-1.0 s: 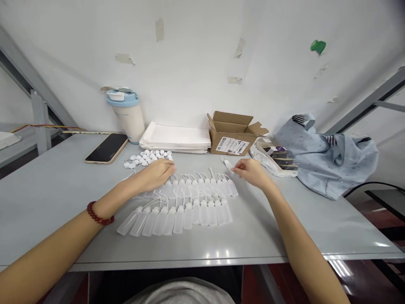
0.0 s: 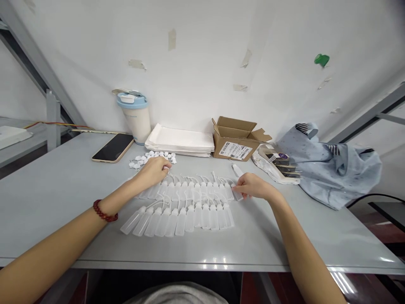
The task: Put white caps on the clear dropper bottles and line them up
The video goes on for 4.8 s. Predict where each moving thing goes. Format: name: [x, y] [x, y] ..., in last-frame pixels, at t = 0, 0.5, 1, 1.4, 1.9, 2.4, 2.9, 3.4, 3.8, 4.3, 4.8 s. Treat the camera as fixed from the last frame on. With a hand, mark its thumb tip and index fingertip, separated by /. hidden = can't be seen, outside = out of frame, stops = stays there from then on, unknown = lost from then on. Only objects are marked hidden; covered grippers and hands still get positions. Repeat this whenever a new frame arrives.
clear dropper bottle: [237, 193] [234, 179] [201, 191] [201, 190] [202, 191] [205, 188] [208, 192] [209, 194] [211, 198] [209, 189] [209, 188]
small white cap: [170, 166] [176, 162] [195, 178] [197, 179] [198, 184] [197, 185] [198, 189] [198, 192] [200, 195] [196, 189] [196, 189]
left hand: [166, 169]/[172, 170] [178, 163]/[177, 159] [195, 176]/[196, 169] [197, 178]/[198, 173] [199, 186]/[199, 181] [200, 186]/[198, 181] [201, 192]/[200, 189] [201, 197]/[202, 194] [202, 199]/[203, 198] [199, 193]/[200, 193] [200, 187]/[197, 201]
right hand: [235, 190]/[241, 196] [232, 176]/[236, 180] [201, 196]/[202, 194] [202, 196]/[201, 193] [202, 195]/[200, 190] [208, 193]/[201, 185] [210, 185]/[207, 183] [211, 192]/[207, 190] [209, 186]/[206, 187] [210, 188]/[206, 189] [213, 190]/[207, 184]

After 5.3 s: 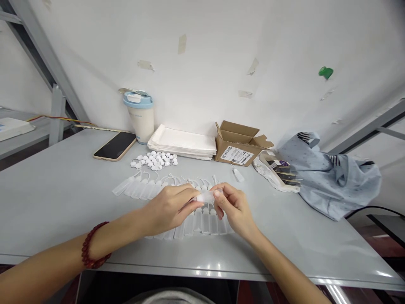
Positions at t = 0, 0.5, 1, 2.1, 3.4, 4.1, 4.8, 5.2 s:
clear dropper bottle: [209, 198] [212, 195] [209, 201] [211, 198] [237, 177] [234, 178] stops
clear dropper bottle: hidden hidden hidden hidden [229, 197] [230, 197] [227, 182] [215, 197]
small white cap: [200, 198] [199, 197] [200, 203] [198, 200] [233, 174] stops
small white cap: hidden hidden hidden hidden hidden [155, 166] [187, 178] [198, 191]
left hand: [200, 203]/[199, 205] [202, 199]/[195, 216] [200, 207]/[191, 216] [199, 200]/[190, 214] unknown
right hand: [214, 191]/[210, 197] [216, 196]/[208, 191] [213, 194]/[211, 203] [212, 199]/[209, 199] [236, 178]/[235, 178] [230, 193]/[236, 203] [224, 182]/[224, 184] [210, 201]/[208, 194]

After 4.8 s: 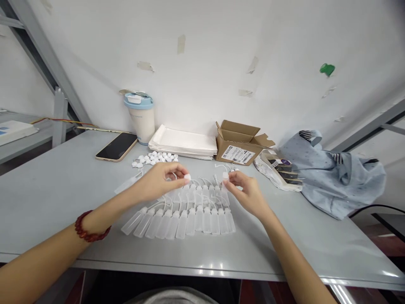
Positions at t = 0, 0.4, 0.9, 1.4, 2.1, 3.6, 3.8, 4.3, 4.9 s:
clear dropper bottle: [228, 181] [215, 196] [213, 196] [212, 197] [213, 197] [210, 199] [214, 199] [214, 202] [213, 199]
small white cap: [187, 177] [199, 190] [200, 194] [201, 196] [200, 197] [201, 199] stops
left hand: [190, 180]/[188, 179] [202, 194]/[201, 192] [203, 198]/[202, 197] [200, 199]/[203, 198] [204, 198]/[204, 200] [197, 202]/[201, 203] [200, 203]/[203, 200] [202, 206]/[187, 218] [200, 202]/[189, 213]
right hand: [225, 181]/[225, 183] [211, 200]/[209, 194] [210, 201]/[205, 192] [211, 196]/[204, 199] [208, 202]/[204, 192] [209, 195]/[207, 206] [209, 198]/[204, 203] [207, 203]/[204, 206] [209, 198]/[206, 202]

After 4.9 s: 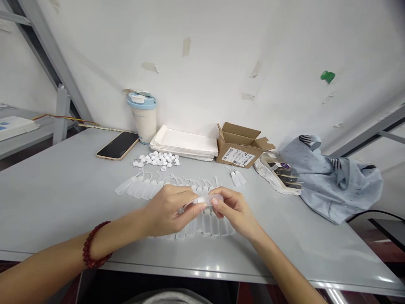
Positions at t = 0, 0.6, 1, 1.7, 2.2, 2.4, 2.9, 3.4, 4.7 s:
clear dropper bottle: [214, 200] [212, 203] [210, 200] [238, 179] [234, 178] [234, 177] [233, 180] stops
small white cap: [201, 201] [203, 204] [202, 203] [229, 172] [229, 173] stops
left hand: [201, 203]/[190, 214] [203, 209]/[193, 214] [201, 206]/[196, 208] [163, 163]/[166, 163] [162, 166]/[165, 168] [165, 167]/[165, 169] [165, 168]/[165, 173] [168, 167]/[161, 173] [164, 170]/[161, 173]
right hand: [210, 199]/[207, 203] [214, 195]/[214, 210] [212, 193]/[220, 210] [232, 176]/[231, 172] [231, 180]/[228, 175] [236, 182]/[228, 174] [239, 183]/[227, 178] [231, 188]/[233, 196] [226, 189]/[231, 196]

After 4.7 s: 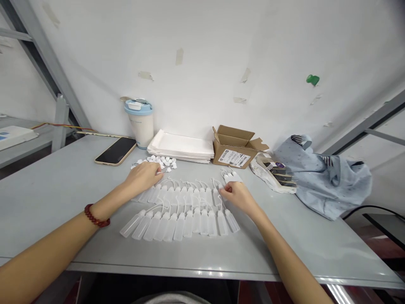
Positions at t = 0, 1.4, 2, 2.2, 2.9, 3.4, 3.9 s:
clear dropper bottle: [223, 197] [206, 201] [201, 202] [201, 203] [208, 201] [205, 204] [208, 201]
small white cap: [162, 171] [192, 194] [192, 200] [193, 201] [195, 199] stops
left hand: [161, 173]/[158, 176] [201, 201]/[190, 197] [202, 207]/[190, 206] [201, 206]/[198, 204] [198, 199]/[190, 208] [198, 207]/[194, 209] [200, 202]/[190, 221]
right hand: [223, 190]/[227, 197] [203, 206]/[201, 200] [203, 201]/[195, 202] [204, 198]/[195, 203] [205, 203]/[200, 196] [208, 196]/[208, 211] [207, 203]/[200, 197]

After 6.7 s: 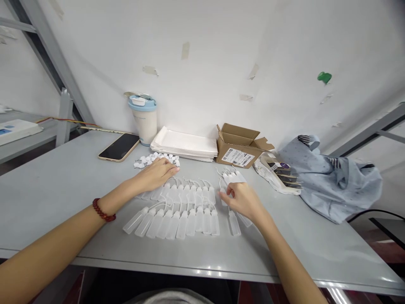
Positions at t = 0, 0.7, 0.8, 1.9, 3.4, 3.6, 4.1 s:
clear dropper bottle: [223, 198] [225, 184] [224, 183] [213, 195] stops
small white cap: [177, 166] [178, 163] [178, 162] [200, 190] [199, 193] stops
left hand: [178, 169]/[174, 176] [181, 165]/[181, 161] [180, 164]/[180, 162] [203, 191]/[203, 191] [204, 196]/[202, 193] [205, 192]/[202, 198] [203, 197]/[205, 195]
right hand: [222, 191]/[229, 198] [222, 185]/[229, 190] [221, 185]/[229, 190] [210, 198]/[211, 194] [210, 202]/[210, 194] stops

